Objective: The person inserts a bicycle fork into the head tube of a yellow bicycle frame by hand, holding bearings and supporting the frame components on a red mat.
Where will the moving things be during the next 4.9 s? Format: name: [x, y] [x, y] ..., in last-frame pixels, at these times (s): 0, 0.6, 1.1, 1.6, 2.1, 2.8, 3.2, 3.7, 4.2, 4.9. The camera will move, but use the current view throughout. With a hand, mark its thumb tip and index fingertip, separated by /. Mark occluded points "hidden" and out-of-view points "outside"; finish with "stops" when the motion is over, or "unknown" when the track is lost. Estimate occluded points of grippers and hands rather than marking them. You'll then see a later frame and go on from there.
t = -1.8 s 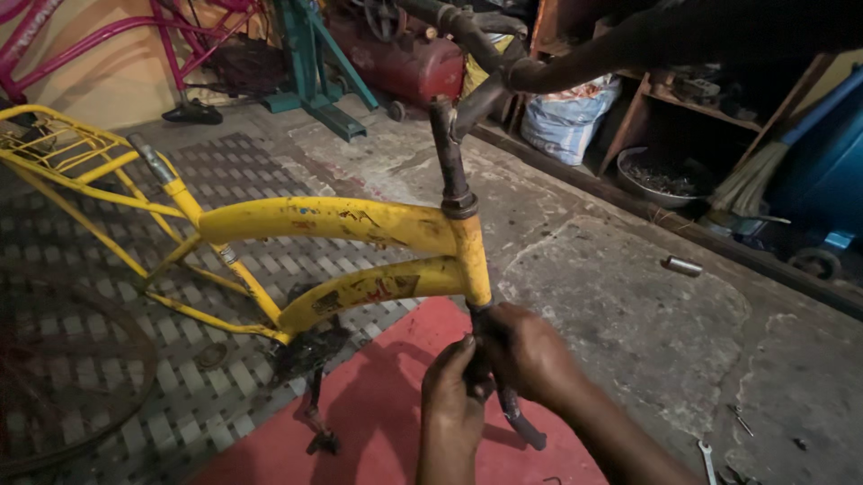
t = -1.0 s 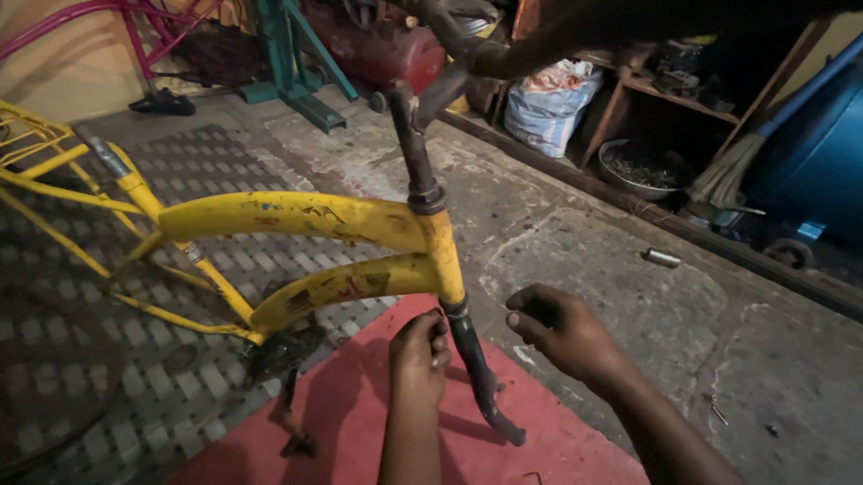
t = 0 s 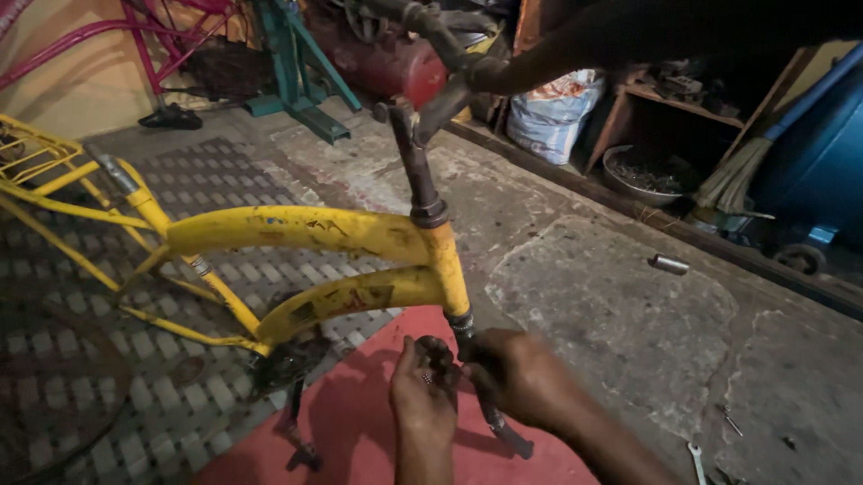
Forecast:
black bicycle fork with handlebar: [477, 377] [477, 377] [473, 390] [477, 376] [482, 374] [461, 332] [461, 332] [481, 391] [483, 385] [482, 373]
left hand: [400, 340]/[429, 343] [399, 352]/[436, 341] [448, 351]/[457, 355] [431, 325]/[437, 333] [444, 328]/[448, 332] [386, 346]/[431, 339] [406, 348]/[436, 339] [456, 356]/[464, 364] [455, 359]/[461, 359] [443, 327]/[446, 331]
right hand: [473, 373]/[470, 354] [430, 379]/[435, 375] [464, 354]/[466, 341] [506, 341]/[510, 327] [515, 338]/[518, 322] [442, 393]/[444, 382] [432, 380]/[437, 366] [468, 359]/[471, 344] [479, 364]/[482, 357] [519, 336]/[521, 322]

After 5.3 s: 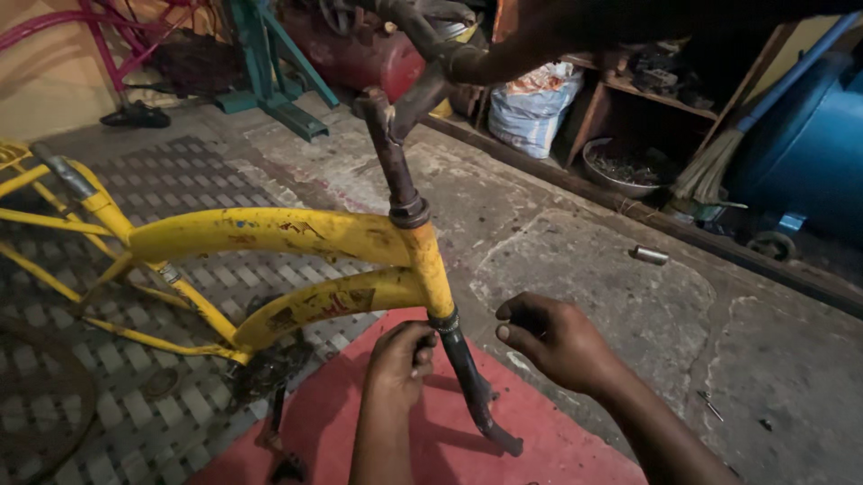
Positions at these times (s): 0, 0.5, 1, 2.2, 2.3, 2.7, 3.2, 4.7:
yellow bicycle frame: [263, 229] [263, 229] [319, 250] [299, 257] [265, 242] [252, 237] [247, 238] [284, 324]
black bicycle fork with handlebar: [465, 370] [463, 371] [443, 375] [433, 380] [452, 387] [447, 380] [450, 379] [440, 383]
left hand: [424, 326]/[426, 331] [420, 326]/[421, 328] [389, 336]/[394, 341] [379, 339]/[384, 339] [398, 334]/[403, 338] [395, 339]/[402, 336] [402, 336]/[410, 346] [397, 210]/[381, 200]
right hand: [502, 332]/[504, 319] [504, 335]/[506, 320] [797, 374]/[801, 374] [833, 476]/[823, 479] [814, 465]/[804, 467] [714, 362]/[712, 347] [605, 323]/[606, 305] [427, 358]/[421, 319]

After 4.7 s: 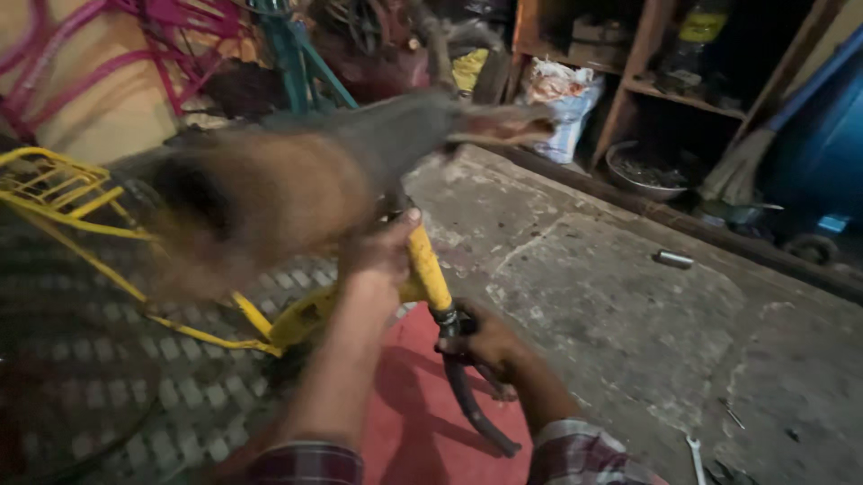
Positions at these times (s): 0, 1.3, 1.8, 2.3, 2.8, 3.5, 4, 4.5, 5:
yellow bicycle frame: [317, 310] [308, 236] [310, 235] [300, 230] [298, 237] stops
black bicycle fork with handlebar: [456, 370] [440, 364] [439, 361] [438, 364] [435, 372] [444, 366] stops
left hand: [413, 211]/[400, 202] [426, 221]/[415, 218] [424, 221]/[412, 218] [431, 298]/[427, 317] [424, 304]/[420, 314] [429, 307]/[423, 315] [428, 308]/[420, 316] [426, 307]/[421, 315] [423, 288]/[422, 319]
right hand: [444, 348]/[441, 312] [441, 330]/[456, 298] [439, 322]/[449, 299] [441, 315]/[434, 300] [457, 320]/[443, 301] [456, 306]/[450, 308] [460, 312]/[448, 304] [466, 320]/[456, 296] [461, 342]/[461, 311]

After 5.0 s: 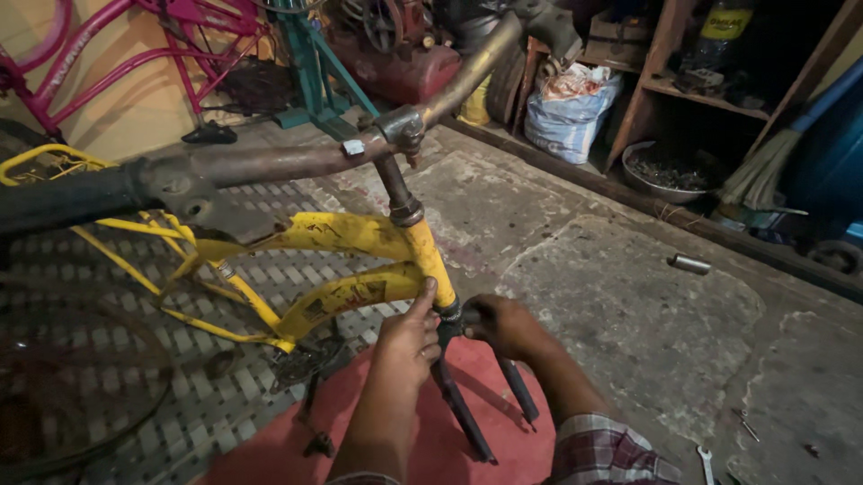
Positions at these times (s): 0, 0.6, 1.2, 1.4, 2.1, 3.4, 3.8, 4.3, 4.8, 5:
black bicycle fork with handlebar: [449, 361] [457, 359] [456, 363] [454, 362] [444, 407] [485, 353] [486, 350] stops
left hand: [430, 282]/[429, 312] [420, 280]/[428, 308] [411, 282]/[424, 317] [394, 285]/[426, 316] [374, 298]/[437, 305] [390, 294]/[426, 321] [387, 293]/[434, 314] [394, 296]/[446, 309] [385, 289]/[445, 307] [385, 288]/[443, 306]
right hand: [468, 337]/[468, 306] [456, 343]/[477, 325] [465, 349]/[458, 314] [463, 336]/[461, 317] [418, 353]/[420, 344] [463, 312]/[459, 311] [479, 301]/[472, 291] [462, 324]/[444, 317] [455, 321]/[431, 320] [438, 324]/[429, 323]

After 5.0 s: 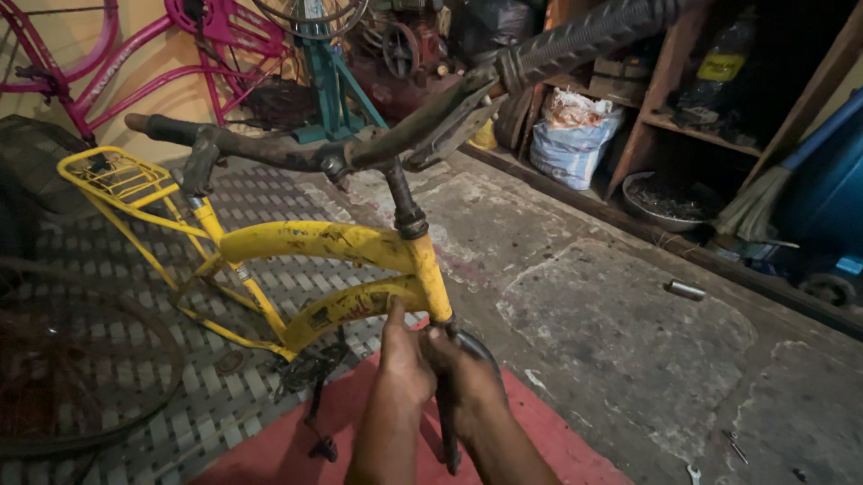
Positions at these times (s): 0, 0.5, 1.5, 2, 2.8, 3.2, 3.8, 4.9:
black bicycle fork with handlebar: [485, 358] [485, 369] [479, 368] [478, 373] [487, 378] [481, 376] [469, 367] [466, 358]
left hand: [390, 299]/[446, 320] [411, 301]/[441, 325] [446, 312]/[439, 325] [434, 319]/[433, 326] stops
right hand: [439, 336]/[432, 335] [515, 310]/[506, 319] [462, 365]/[468, 344] [463, 367]/[472, 345] [506, 288]/[467, 301] [509, 284]/[460, 298] [505, 298]/[477, 290] [493, 306]/[470, 308]

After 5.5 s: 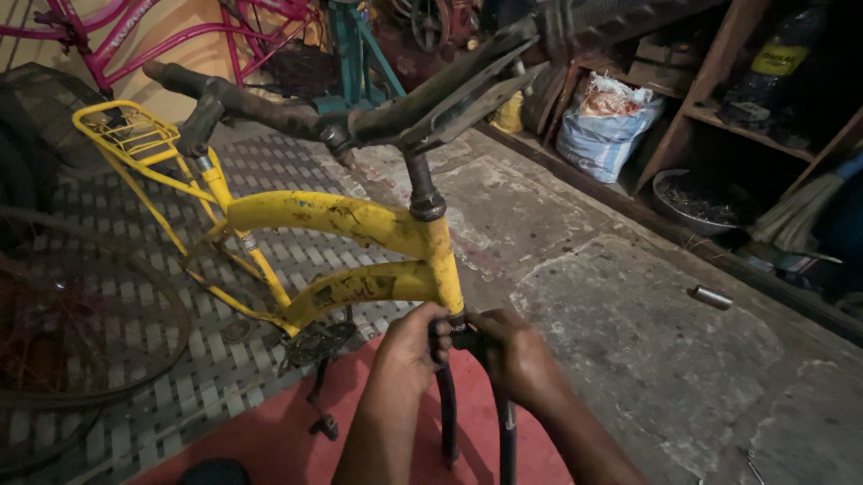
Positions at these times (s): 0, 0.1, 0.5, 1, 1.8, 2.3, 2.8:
yellow bicycle frame: [324, 213] [324, 213] [325, 214] [327, 211] [338, 215] [341, 215] [314, 210]
black bicycle fork with handlebar: [475, 353] [475, 355] [481, 358] [490, 365] [496, 369] [499, 367] [497, 384]
left hand: [443, 307]/[441, 317] [443, 306]/[442, 317] [443, 307]/[440, 319] [441, 303]/[440, 312] [434, 304]/[435, 315] [428, 294]/[431, 312] [475, 293]/[483, 310]
right hand: [476, 341]/[471, 318] [472, 343]/[467, 320] [472, 344]/[468, 323] [503, 323]/[502, 310] [554, 343]/[557, 331] [560, 307]/[551, 324] [787, 349]/[730, 347]

